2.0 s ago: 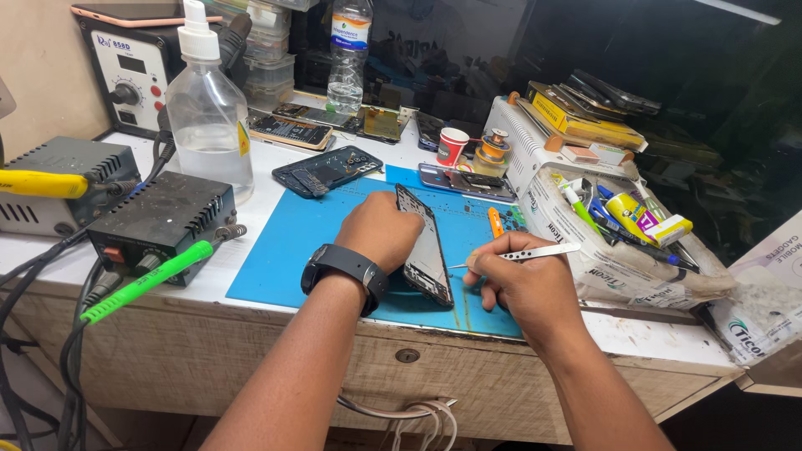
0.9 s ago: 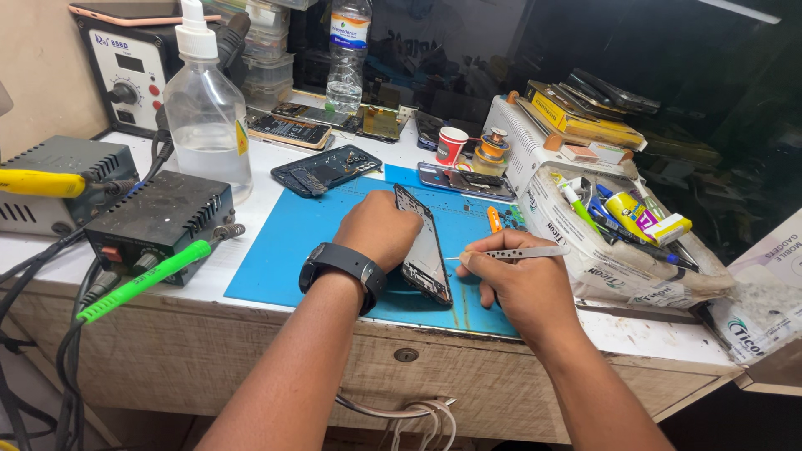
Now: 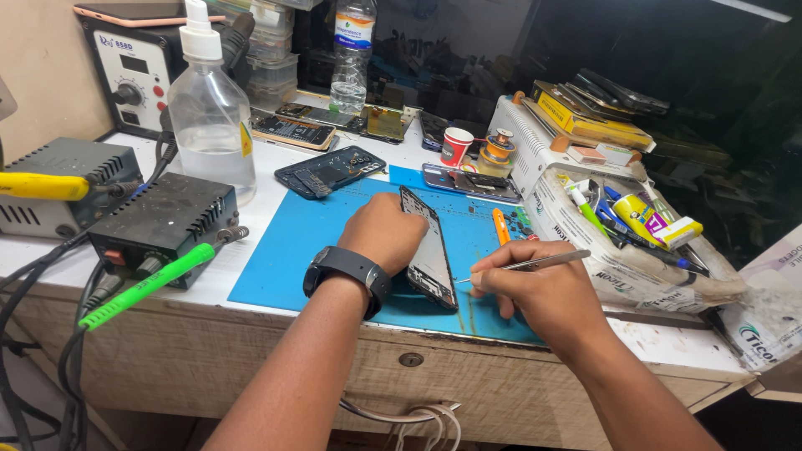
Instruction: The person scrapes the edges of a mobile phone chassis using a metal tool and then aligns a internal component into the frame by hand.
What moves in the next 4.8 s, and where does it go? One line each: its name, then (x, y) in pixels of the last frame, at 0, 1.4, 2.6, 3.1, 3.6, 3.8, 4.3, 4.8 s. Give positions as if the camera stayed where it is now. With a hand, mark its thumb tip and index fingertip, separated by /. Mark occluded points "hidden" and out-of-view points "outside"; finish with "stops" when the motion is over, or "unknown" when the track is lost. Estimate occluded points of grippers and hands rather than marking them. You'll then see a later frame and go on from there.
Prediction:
metal tweezers: (524, 266) (518, 253) (502, 226) (505, 228) (506, 229) (497, 216) (495, 212) (492, 199)
right hand: (486, 281)/(479, 278) (483, 258)/(491, 259) (470, 233)/(475, 234) (475, 230)/(478, 237) (475, 234)/(478, 241) (471, 221)/(475, 227) (471, 215)/(476, 222) (467, 205)/(465, 211)

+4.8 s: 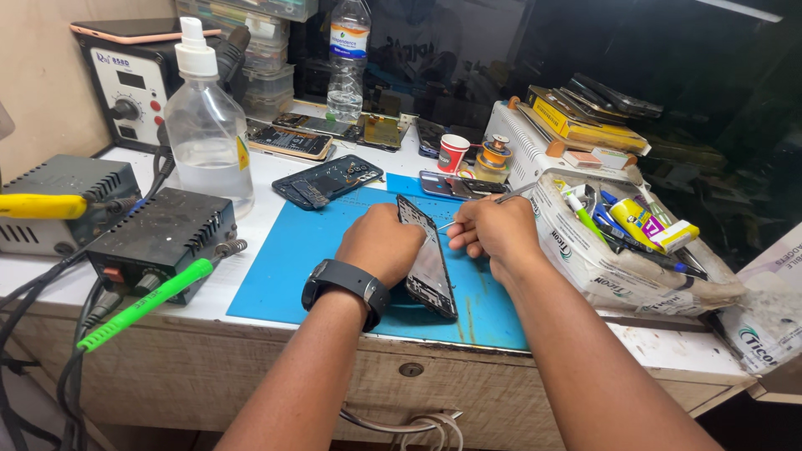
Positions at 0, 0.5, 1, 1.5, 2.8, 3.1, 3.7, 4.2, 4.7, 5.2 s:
phone chassis with silver plate: (427, 259) (427, 260) (423, 259) (422, 282) (420, 294) (421, 293) (421, 291) (424, 294) (418, 261) (422, 253)
metal tweezers: (489, 204) (493, 217) (521, 235) (515, 245) (498, 257) (501, 255) (500, 256) (505, 252) (530, 247) (525, 244)
left hand: (414, 229)/(407, 232) (415, 230)/(407, 233) (413, 234)/(408, 224) (413, 237)/(401, 213) (410, 244)/(404, 233) (414, 245)/(407, 231) (414, 243)/(409, 235) (415, 240)/(409, 234) (409, 213)/(393, 183) (414, 208)/(403, 182)
right hand: (465, 211)/(463, 217) (466, 223)/(469, 227) (491, 225)/(494, 218) (484, 245)/(485, 238) (468, 260)/(469, 260) (471, 258)/(477, 259) (469, 259)/(480, 260) (472, 255)/(479, 258) (494, 235)/(495, 232) (492, 237)/(486, 222)

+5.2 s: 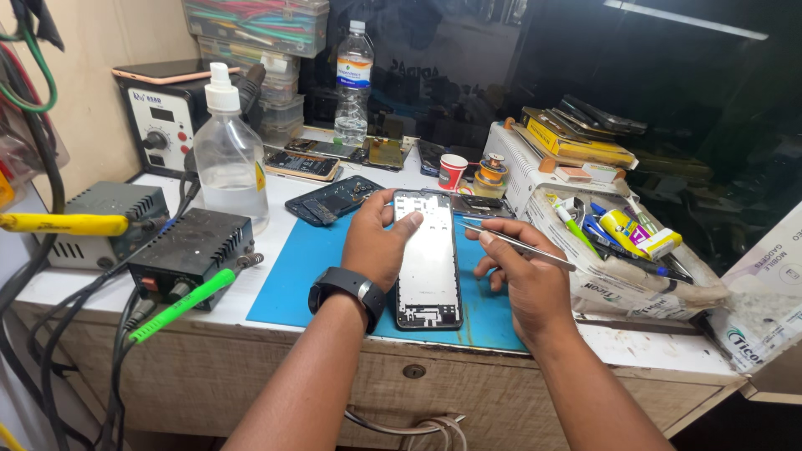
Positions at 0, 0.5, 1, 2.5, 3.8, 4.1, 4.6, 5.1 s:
metal tweezers: (519, 246) (518, 252) (509, 256) (500, 264) (498, 265) (502, 269) (506, 264) (496, 226)
right hand: (488, 240)/(483, 227) (486, 248)/(481, 238) (478, 248)/(476, 238) (472, 254)/(471, 241) (469, 251)/(471, 239) (474, 253)/(474, 246) (479, 251)/(474, 245) (465, 220)/(464, 216)

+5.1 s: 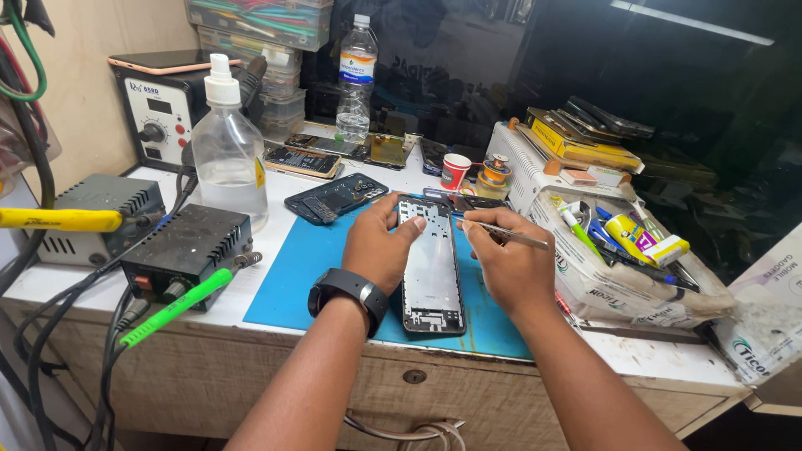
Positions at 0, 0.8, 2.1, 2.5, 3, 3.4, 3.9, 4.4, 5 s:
phone chassis with silver plate: (430, 263) (430, 267) (437, 300) stops
metal tweezers: (500, 231) (518, 232) (494, 245) (492, 241) (501, 236) (493, 240) stops
left hand: (423, 222)/(417, 198) (421, 226)/(401, 200) (426, 243)/(422, 243) stops
right hand: (469, 224)/(467, 220) (488, 219)/(483, 220) (463, 252)/(465, 258) (460, 248)/(461, 251) (469, 243)/(467, 244) (463, 246)/(464, 253) stops

